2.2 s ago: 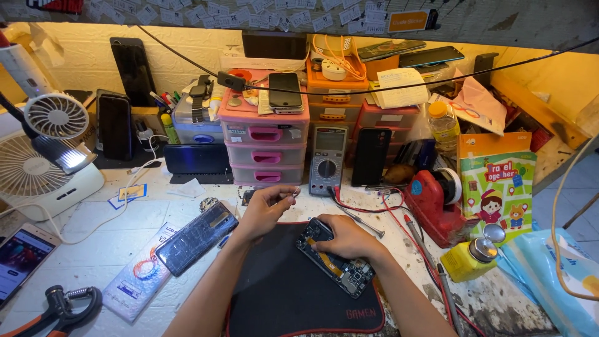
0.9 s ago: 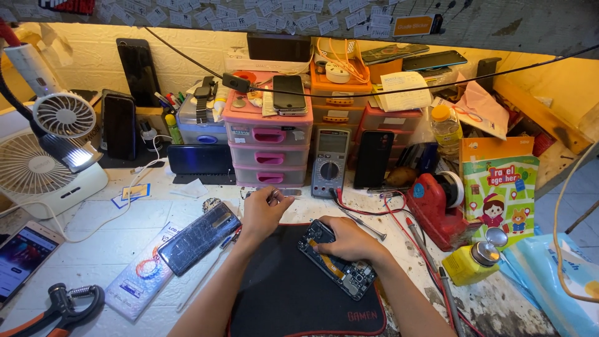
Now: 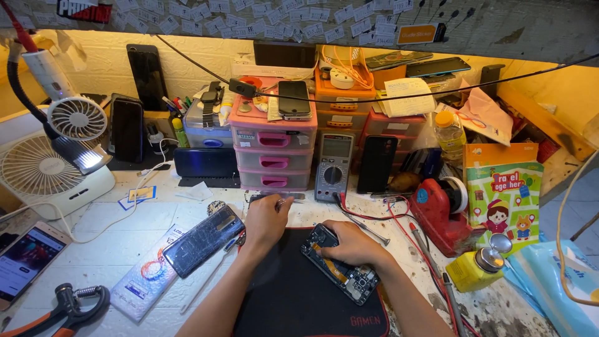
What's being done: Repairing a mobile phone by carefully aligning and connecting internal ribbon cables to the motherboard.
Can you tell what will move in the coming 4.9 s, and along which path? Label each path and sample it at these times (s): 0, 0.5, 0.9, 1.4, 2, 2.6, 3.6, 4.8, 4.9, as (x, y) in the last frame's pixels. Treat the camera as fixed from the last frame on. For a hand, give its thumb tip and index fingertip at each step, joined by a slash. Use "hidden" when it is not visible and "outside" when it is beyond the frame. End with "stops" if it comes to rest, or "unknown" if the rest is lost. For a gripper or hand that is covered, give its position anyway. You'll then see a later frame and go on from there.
opened phone with orange ribbon cable: (340, 264) (337, 258) (330, 228) (342, 223) (352, 219) (358, 212) (349, 215) stops
thin metal pry tool: hidden hidden (300, 211) (298, 232) (307, 220) (310, 221) (319, 228) stops
left hand: (290, 201)/(282, 217) (286, 203)/(289, 199) (316, 208)/(321, 216) (302, 204)/(315, 201) (318, 216)/(323, 215) (323, 220)/(328, 216) (325, 228)/(327, 227) stops
right hand: (317, 252)/(317, 233) (315, 244)/(313, 224) (330, 206)/(337, 196) (339, 200)/(344, 191) (356, 195)/(360, 189) (363, 192)/(369, 186) (346, 198)/(348, 189) stops

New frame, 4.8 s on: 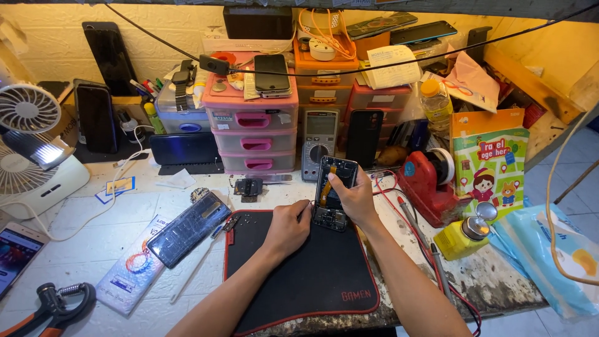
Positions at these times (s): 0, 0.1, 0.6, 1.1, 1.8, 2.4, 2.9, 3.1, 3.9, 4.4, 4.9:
opened phone with orange ribbon cable: (334, 194) (334, 194) (336, 194) (336, 194) (335, 193) (335, 193) (335, 193) (334, 188) (309, 180) (297, 198) (287, 194)
thin metal pry tool: (303, 210) (303, 209) (304, 212) (304, 210) (303, 210) (306, 212) (300, 210) (292, 200) (262, 183) (254, 182) hidden
left hand: (308, 207)/(312, 205) (309, 205)/(313, 204) (310, 210)/(313, 209) (310, 207)/(313, 207) (308, 207)/(315, 210) (310, 209)/(316, 215) (307, 206)/(313, 211) (299, 198)/(303, 204) (292, 189)/(270, 183) (280, 183)/(264, 171) (296, 187)/(298, 182)
right hand: (329, 177)/(332, 168) (330, 177)/(332, 168) (334, 177)/(337, 168) (332, 176)/(335, 167) (331, 176)/(335, 167) (330, 175)/(334, 165) (333, 175)/(336, 168) (337, 168)/(340, 163) (336, 172)/(335, 168) (311, 197)/(302, 190) (300, 197)/(293, 184)

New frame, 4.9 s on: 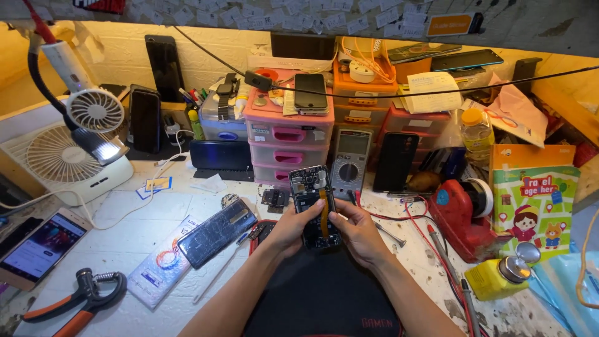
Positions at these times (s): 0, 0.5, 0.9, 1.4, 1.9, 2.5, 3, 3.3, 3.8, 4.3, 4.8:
opened phone with orange ribbon cable: (315, 208) (319, 218) (329, 232) (315, 212) (314, 212) (312, 210) (311, 211) (314, 213) stops
left hand: (325, 201)/(327, 196) (328, 212)/(332, 209) (339, 229)/(336, 223) (321, 203)/(323, 199) (323, 201)/(324, 199) (322, 199)/(317, 197) (324, 197)/(316, 192) (327, 201)/(316, 190) (328, 209)/(307, 188) stops
right hand: (329, 212)/(323, 199) (333, 201)/(321, 210) (332, 211)/(324, 209) (350, 198)/(344, 196) (341, 202)/(341, 205) (338, 204)/(331, 201) (336, 203)/(331, 197) (335, 203)/(331, 195) (336, 207)/(333, 200) stops

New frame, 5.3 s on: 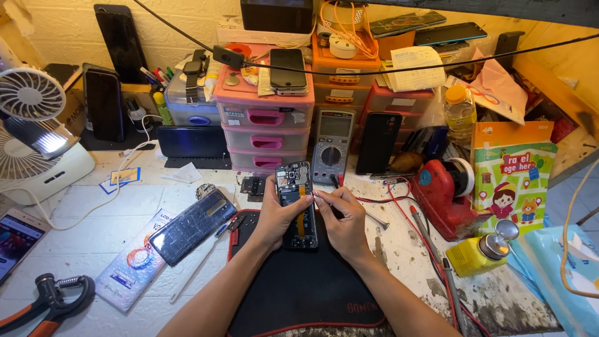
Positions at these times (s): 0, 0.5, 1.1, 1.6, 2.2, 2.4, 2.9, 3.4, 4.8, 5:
left hand: (310, 198)/(290, 176) (311, 200)/(289, 174) (307, 200)/(286, 173) (309, 202)/(286, 173) (308, 202)/(286, 174) (309, 202)/(286, 173) (313, 207)/(291, 175) (312, 205)/(291, 176) (312, 209)/(298, 178) (313, 210)/(300, 179)
right hand: (319, 198)/(315, 187) (318, 199)/(315, 189) (317, 198)/(315, 190) (318, 200)/(314, 192) (316, 201)/(314, 195) (319, 200)/(316, 194) (322, 196)/(319, 193) (321, 196)/(319, 193) (325, 197)/(319, 200) (322, 198)/(318, 203)

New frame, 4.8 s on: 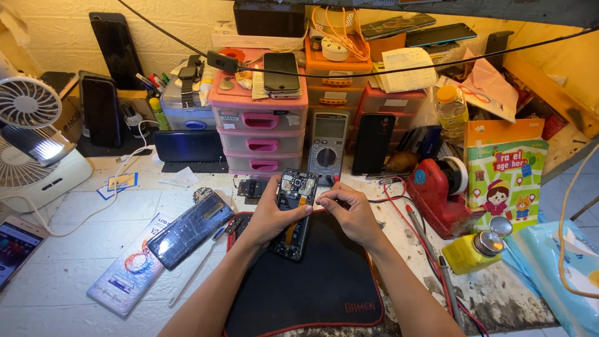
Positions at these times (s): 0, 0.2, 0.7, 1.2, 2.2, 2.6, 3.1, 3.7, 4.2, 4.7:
right hand: (321, 197)/(315, 200) (319, 198)/(315, 203) (317, 197)/(314, 203) (317, 197)/(314, 203) (314, 200)/(312, 205) stops

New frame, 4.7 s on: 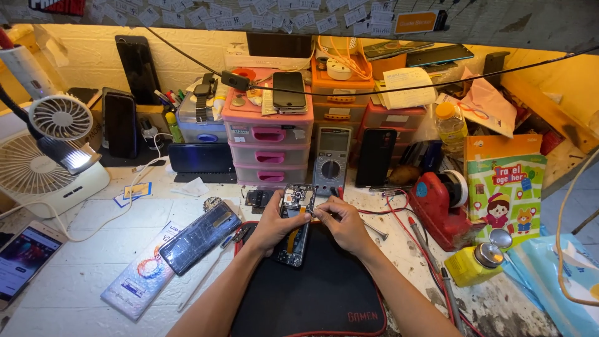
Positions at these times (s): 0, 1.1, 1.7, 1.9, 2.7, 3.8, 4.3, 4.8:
thin metal pry tool: (327, 214) (331, 210) stops
right hand: (314, 209)/(312, 217) (319, 207)/(316, 202) (320, 206)/(320, 204) stops

